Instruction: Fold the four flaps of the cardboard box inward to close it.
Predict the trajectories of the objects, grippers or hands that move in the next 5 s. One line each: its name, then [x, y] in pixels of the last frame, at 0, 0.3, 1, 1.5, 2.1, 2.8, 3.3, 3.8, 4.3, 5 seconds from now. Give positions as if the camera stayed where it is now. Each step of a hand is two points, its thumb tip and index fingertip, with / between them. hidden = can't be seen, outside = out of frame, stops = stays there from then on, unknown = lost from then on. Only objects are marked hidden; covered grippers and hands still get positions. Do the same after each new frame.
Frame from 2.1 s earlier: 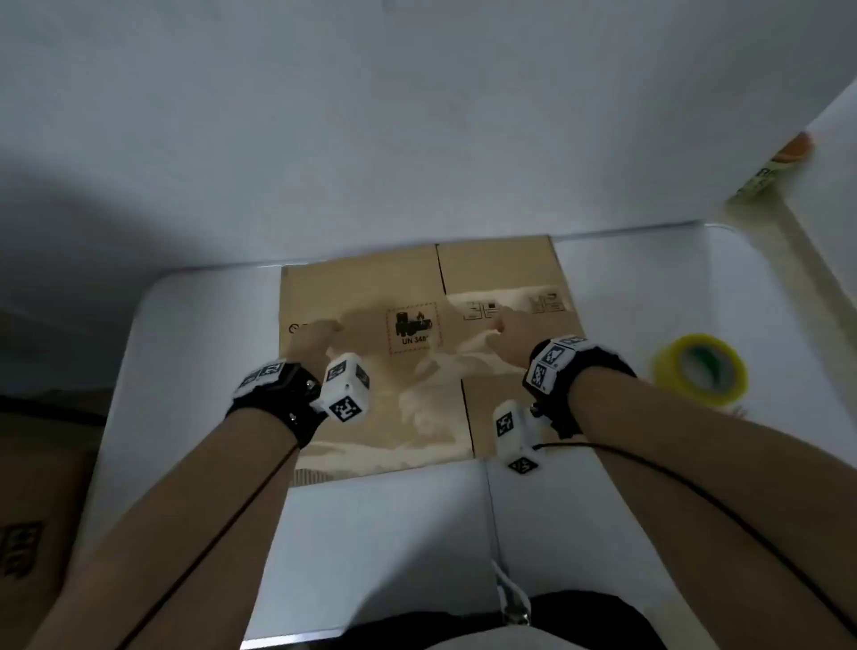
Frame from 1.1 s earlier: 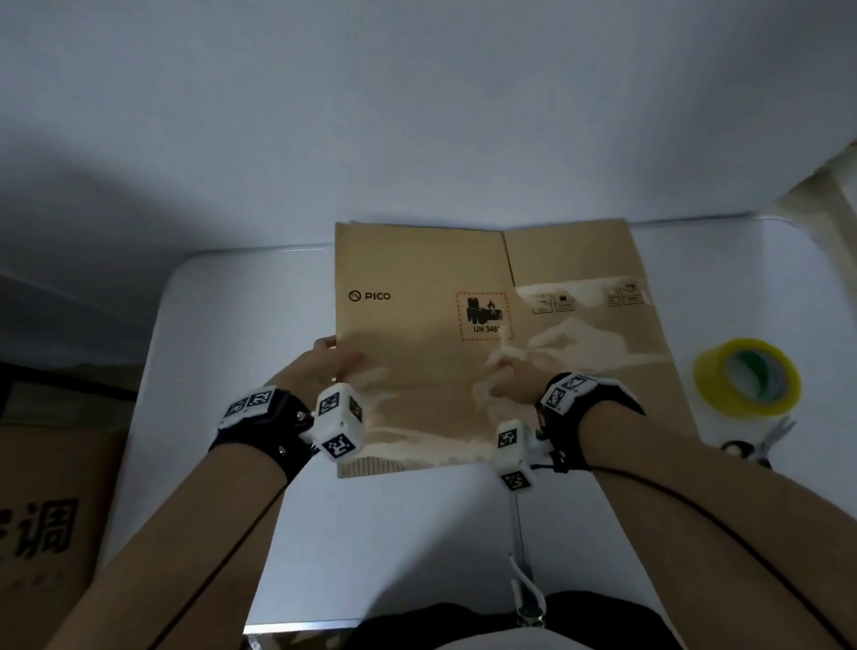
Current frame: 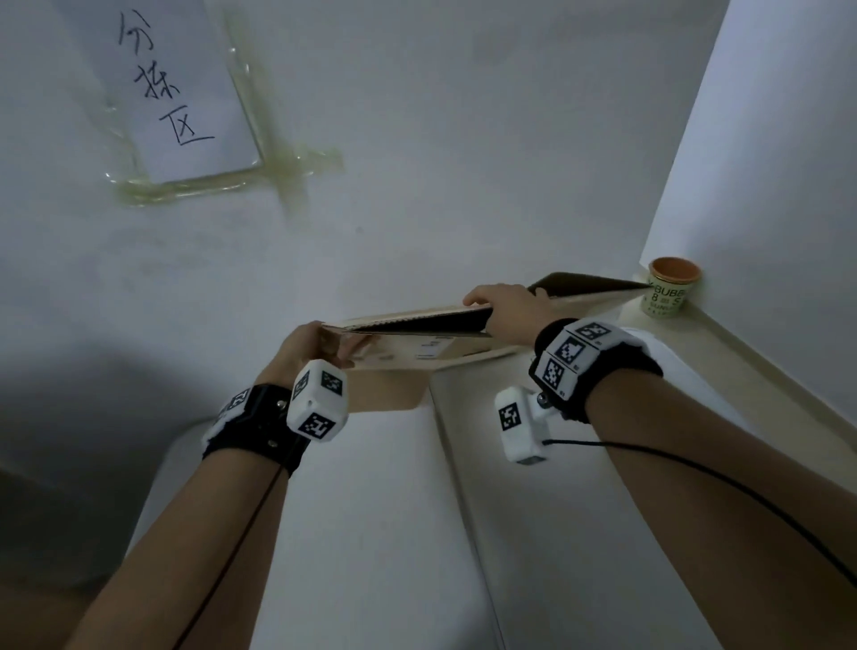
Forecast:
brown cardboard box: [449, 344] [451, 329] [405, 288] [405, 345] [418, 373] [404, 363] [405, 388] [448, 399] [445, 396] [462, 384]
left hand: [333, 340]/[352, 340] [331, 324]/[353, 320] [371, 200]/[353, 184] [329, 272]/[314, 267] [357, 294]/[334, 301] [289, 319]/[279, 341] [313, 400]/[323, 410] [385, 408]/[383, 396] [385, 418]/[373, 406] [437, 407]/[433, 379]
right hand: [493, 319]/[464, 303] [443, 310]/[445, 281] [434, 234]/[436, 228] [436, 310]/[446, 274] [446, 353]/[470, 344] [460, 356]/[470, 354] [480, 323]/[476, 324] [503, 331]/[518, 361] [495, 346]/[504, 367] [537, 349]/[543, 365]

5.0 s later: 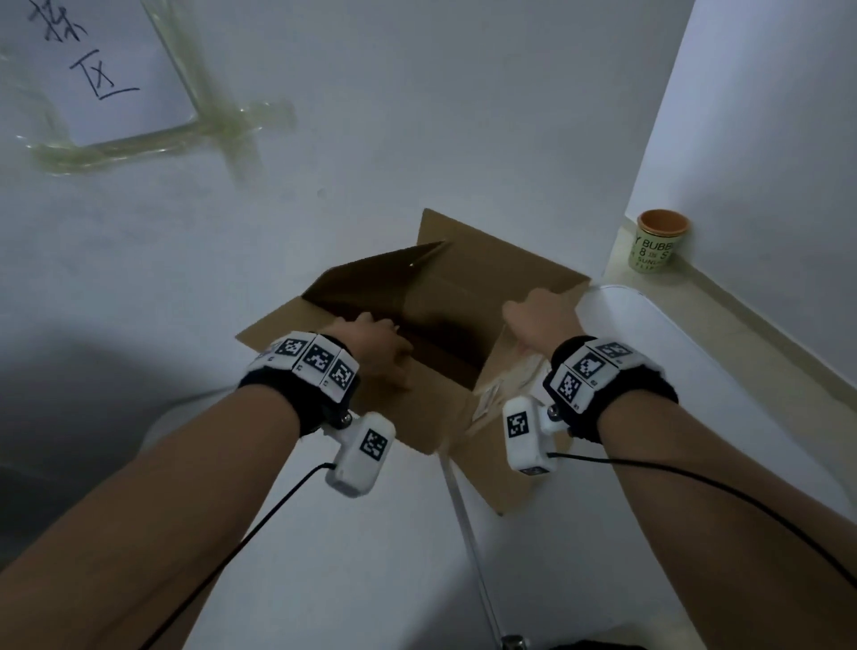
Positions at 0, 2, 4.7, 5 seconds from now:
brown cardboard box: [435, 355] [417, 410] stops
left hand: [411, 380]/[408, 351] [387, 310]/[382, 295] [336, 315]/[325, 293] [333, 359]/[336, 331]
right hand: [513, 315]/[519, 331] [509, 397]/[509, 389] [445, 371]/[446, 353] [436, 360]/[445, 335]

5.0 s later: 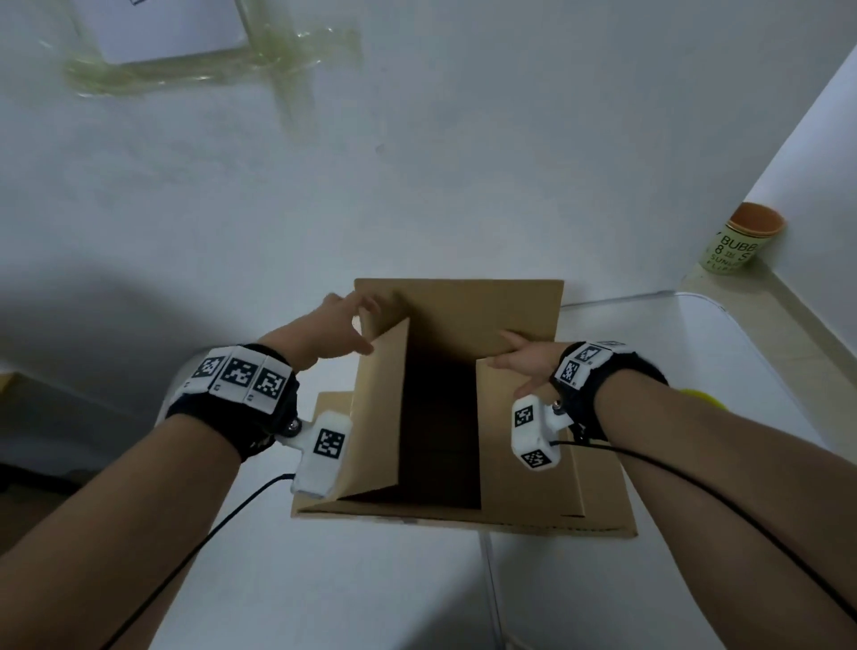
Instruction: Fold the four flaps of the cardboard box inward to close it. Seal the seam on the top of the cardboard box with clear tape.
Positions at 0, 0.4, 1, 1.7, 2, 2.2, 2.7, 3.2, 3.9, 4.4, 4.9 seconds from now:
brown cardboard box: [455, 415] [460, 429] [456, 431] [464, 448] [465, 454] [467, 460] [472, 442] [458, 434] [457, 408] [466, 400] [486, 401]
yellowish roll of clear tape: [702, 399] [702, 399] [702, 399] [702, 399] [702, 399] [702, 399] [702, 399] [702, 399] [702, 399] [701, 418] [704, 416]
left hand: [369, 348]/[375, 316] [382, 433]/[412, 429] [373, 438]/[385, 430] [381, 442]/[387, 428] [425, 485]/[417, 452] [408, 533]/[430, 496] [411, 427]/[410, 378] [401, 414]/[392, 381] [534, 488]/[525, 388] [561, 429]/[558, 360] [563, 428]/[565, 361]
right hand: [481, 363]/[494, 332] [493, 357]/[506, 333] [469, 336]/[476, 347] [471, 371]/[497, 374] [473, 359]/[496, 383] [491, 350]/[502, 378] [538, 373]/[544, 362] [543, 408]/[560, 369] [543, 390]/[541, 359] [659, 431]/[657, 450] [668, 436]/[661, 437]

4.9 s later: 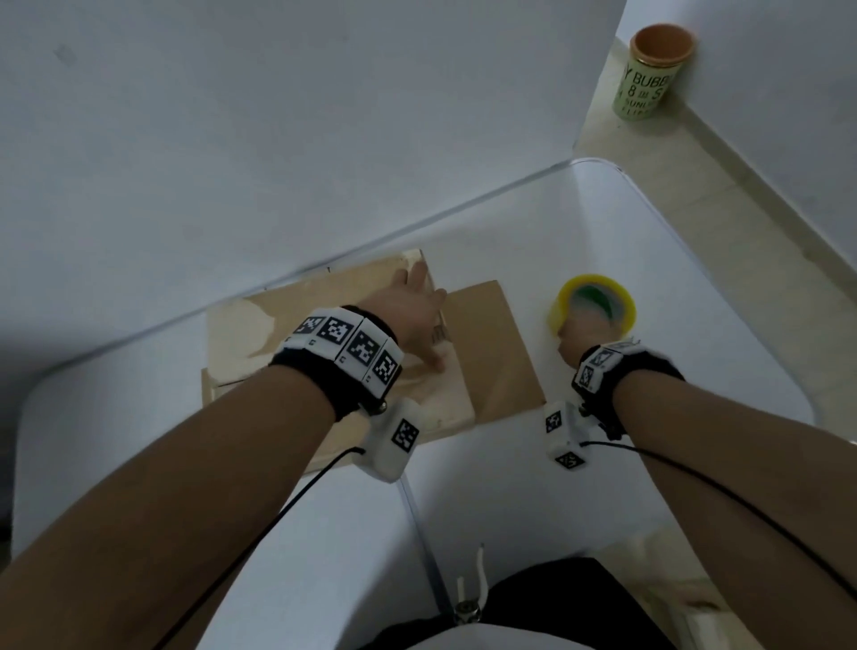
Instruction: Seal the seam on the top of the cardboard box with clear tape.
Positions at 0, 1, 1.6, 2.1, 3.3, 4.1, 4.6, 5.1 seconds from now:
brown cardboard box: [355, 359] [307, 412] stops
yellowish roll of clear tape: [593, 308] [105, 499] outside outside outside outside outside outside
left hand: [442, 368]/[440, 287] [288, 350]/[282, 292] [243, 345]/[262, 352] [240, 343]/[242, 329] [209, 374]/[237, 343] [234, 392]/[271, 379] [248, 380]/[243, 319] [208, 370]/[218, 315]
right hand: [565, 334]/[562, 335] [277, 316]/[276, 314] [240, 334]/[247, 331] [217, 335]/[222, 336] [211, 297]/[271, 344] [230, 327]/[261, 367] [249, 327]/[260, 332] [249, 343]/[231, 352]

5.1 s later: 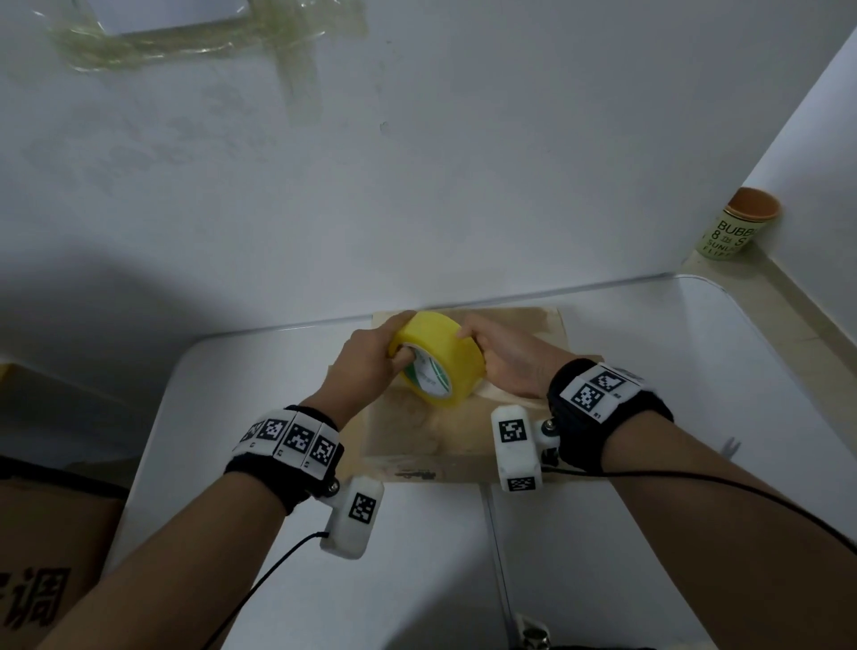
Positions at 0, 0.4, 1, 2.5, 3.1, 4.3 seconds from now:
yellowish roll of clear tape: [437, 358] [434, 352] [436, 356] [439, 375] [442, 375] [414, 352]
left hand: [410, 347]/[416, 312] [413, 341]/[415, 305] [408, 347]/[409, 312] [416, 337]/[420, 334] [410, 344]/[408, 346] [365, 317]/[358, 320]
right hand: [452, 333]/[433, 337] [457, 337]/[436, 338] [456, 331]/[464, 331] [415, 356]/[412, 361] [417, 356]/[417, 363] [401, 341]/[410, 338]

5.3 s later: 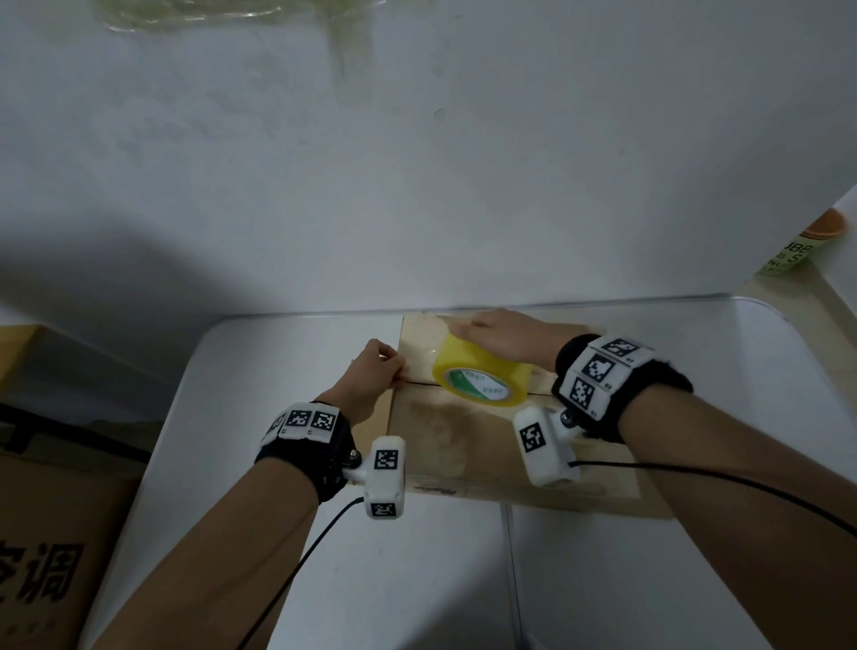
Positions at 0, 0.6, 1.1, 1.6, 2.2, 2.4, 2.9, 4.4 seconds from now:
yellowish roll of clear tape: [481, 371] [493, 375] [472, 376] [465, 379] [463, 379] [460, 378] [456, 359] [456, 338]
left hand: [399, 357]/[397, 359] [380, 348]/[376, 350] [375, 364]/[363, 358] [381, 375]/[368, 372] [387, 386]/[401, 384] [426, 413]/[418, 378] [420, 373]/[412, 370] [430, 397]/[406, 375]
right hand: [448, 327]/[467, 339] [440, 341]/[474, 345] [414, 352]/[451, 352] [408, 352]/[443, 349] [402, 347]/[438, 347] [400, 340]/[437, 348] [462, 335]/[469, 340] [579, 373]/[607, 363]

